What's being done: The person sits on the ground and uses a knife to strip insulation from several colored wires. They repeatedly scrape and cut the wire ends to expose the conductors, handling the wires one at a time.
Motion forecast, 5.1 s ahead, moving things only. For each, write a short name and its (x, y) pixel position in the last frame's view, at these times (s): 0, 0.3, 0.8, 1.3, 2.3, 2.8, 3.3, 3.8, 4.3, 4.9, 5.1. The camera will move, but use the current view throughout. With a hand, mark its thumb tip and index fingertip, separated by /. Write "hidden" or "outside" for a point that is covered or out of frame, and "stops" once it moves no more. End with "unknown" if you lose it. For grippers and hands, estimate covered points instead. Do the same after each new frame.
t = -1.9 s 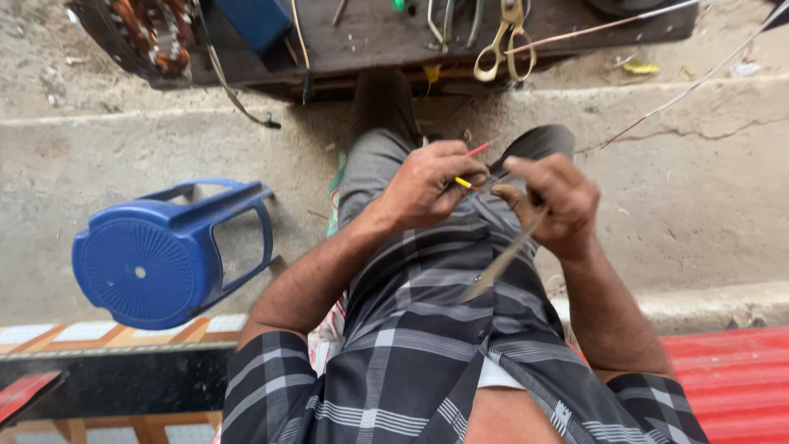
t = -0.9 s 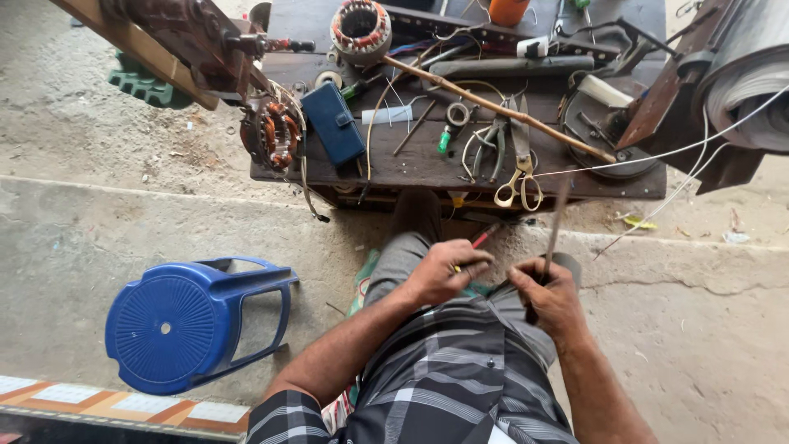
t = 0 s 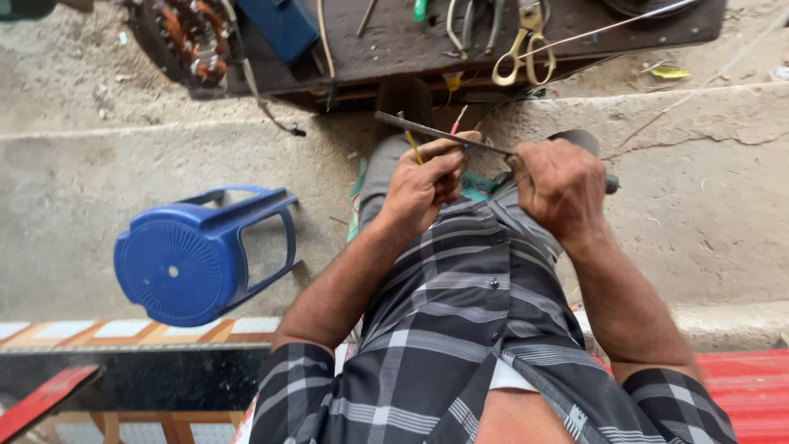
long knife with dark handle: (496, 150) (497, 146) (500, 141) (496, 154) (518, 243) (493, 214) (523, 173) (548, 119) (512, 131) (526, 76) (544, 107)
grey cable with red, yellow and blue wires: (439, 154) (438, 153) (440, 158) (463, 179) (457, 177) (458, 183) (444, 157) (402, 117) (446, 149) (443, 153) (462, 156)
left hand: (456, 153)/(471, 137) (453, 155)/(469, 139) (453, 157)/(472, 142) (485, 188)/(494, 183) (469, 195)/(478, 185) (467, 203)/(486, 196) (474, 174)/(482, 165) (402, 104)/(419, 112) (457, 135)/(483, 115) (463, 153)/(476, 118) (491, 169)/(480, 115)
right hand: (527, 148)/(536, 166) (520, 147)/(529, 157) (518, 151)/(524, 152) (497, 198)/(509, 185) (502, 222)/(553, 219) (481, 218)/(510, 201) (504, 204)/(530, 195) (557, 147)/(557, 152) (487, 129)/(512, 131) (539, 96)/(566, 124) (536, 154)/(546, 166)

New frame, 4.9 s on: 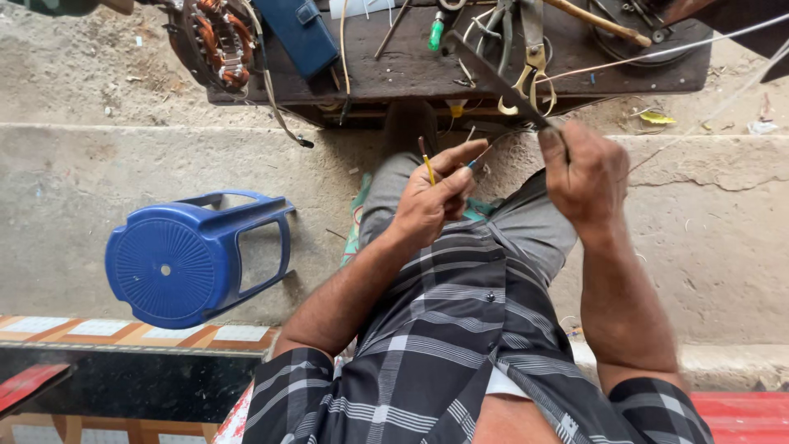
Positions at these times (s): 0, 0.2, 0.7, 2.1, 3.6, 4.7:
long knife with dark handle: (528, 110) (544, 138) (495, 191) (549, 247) (534, 231) (497, 261)
grey cable with red, yellow and blue wires: (449, 174) (467, 177) (483, 178) (493, 191) (487, 199) (451, 176)
left hand: (468, 174)/(480, 144) (494, 190)/(486, 141) (505, 203)/(514, 177) (510, 203)/(515, 204) (492, 221)/(506, 208) (459, 184)/(473, 178)
right hand: (539, 128)/(562, 156) (536, 180)/(543, 192) (500, 206)/(515, 210) (530, 201)/(538, 190) (502, 229)/(527, 213) (480, 235)/(512, 236)

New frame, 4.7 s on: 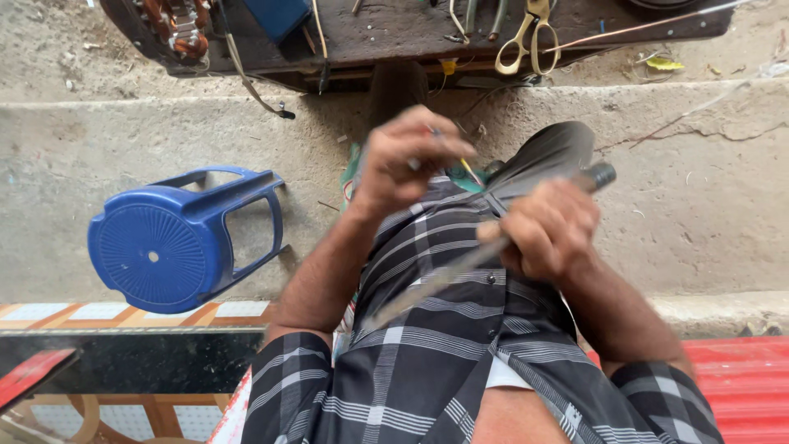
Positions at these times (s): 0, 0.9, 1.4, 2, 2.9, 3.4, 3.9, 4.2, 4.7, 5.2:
long knife with dark handle: (493, 247) (558, 220) (494, 128) (560, 100) (553, 156) (508, 114) (515, 96) (500, 27) outside outside
grey cable with red, yellow and blue wires: (444, 150) (455, 138) (458, 135) (455, 139) (454, 172) (446, 150) (435, 144) (439, 152) (417, 138) (479, 108)
left hand: (452, 160)/(468, 153) (462, 156)/(469, 150) (468, 146)/(481, 124) (469, 143)/(483, 116) (477, 163)/(481, 146) (467, 147)/(468, 136) (448, 150)/(455, 129) (444, 160)/(430, 98) (280, 33)/outside (276, 52)/(295, 40)
right hand: (475, 219)/(511, 218) (545, 217)/(568, 204) (516, 133)/(518, 137) (549, 107)/(552, 108) (558, 137)/(544, 114) (508, 132)/(495, 117) (504, 103)/(506, 84) outside (481, 173)/(474, 180) (520, 130)/(508, 128)

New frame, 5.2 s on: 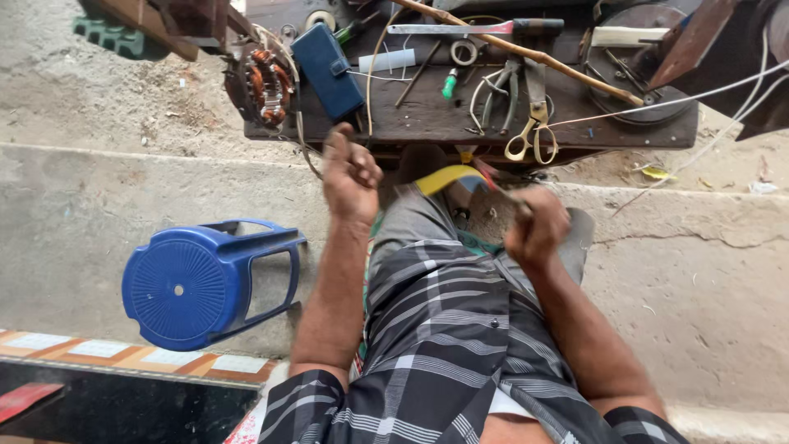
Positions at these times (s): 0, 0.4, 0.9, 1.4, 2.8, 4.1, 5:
grey cable with red, yellow and blue wires: (488, 184) (491, 145) (457, 146) (438, 185) (560, 191) (556, 224) (550, 230)
pair of thin white lead wires: (713, 142) (713, 142) (713, 142) (713, 142) (743, 162) (787, 174) (739, 169)
left hand: (335, 135)/(349, 128) (376, 169)/(382, 167) (436, 196)/(440, 190) (444, 178)/(457, 191) (570, 189)/(576, 193) (596, 225)/(605, 218) (589, 226)/(602, 220)
right hand: (521, 202)/(512, 200) (504, 171)/(501, 175) (492, 170)/(496, 177) (498, 236)/(500, 240) (614, 224)/(609, 208) (597, 232)/(632, 241) (605, 232)/(591, 227)

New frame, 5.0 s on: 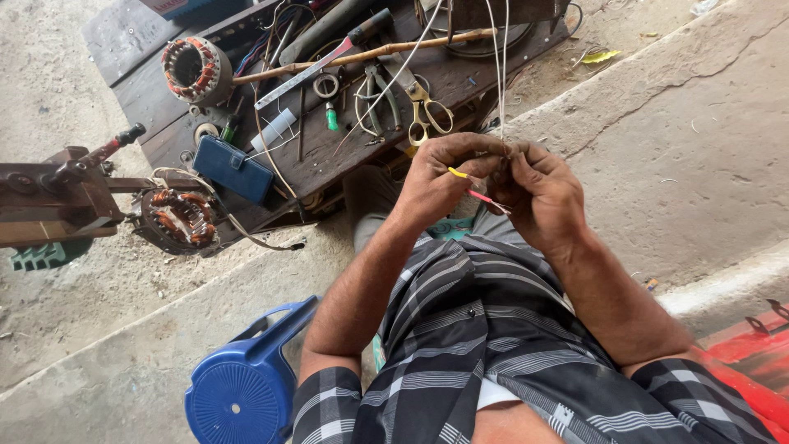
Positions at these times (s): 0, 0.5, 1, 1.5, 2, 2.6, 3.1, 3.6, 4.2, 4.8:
grey cable with red, yellow and blue wires: (466, 185) (457, 188) (434, 182) (417, 176) (396, 170) (445, 169) (400, 155) (416, 168) (432, 189) (449, 195)
pair of thin white lead wires: (502, 74) (484, 73) (447, 60) (418, 73) (389, 77) (438, 90) (411, 39) (396, 60) (470, 96) (531, 82)
left hand: (494, 162)/(505, 148) (483, 167)/(495, 160) (456, 163)/(465, 152) (433, 153)/(437, 140) (408, 147)/(415, 138) (455, 182)/(449, 149) (401, 158)/(403, 146) (407, 171)/(410, 160) (412, 198)/(423, 187) (424, 196)/(447, 192)
right hand: (520, 154)/(506, 156) (502, 170)/(515, 167) (487, 164)/(496, 159) (473, 166)/(484, 152) (436, 150)/(443, 147) (477, 153)/(476, 155) (433, 155)/(428, 167) (453, 148)/(445, 157) (519, 149)/(512, 149) (541, 171)/(551, 162)

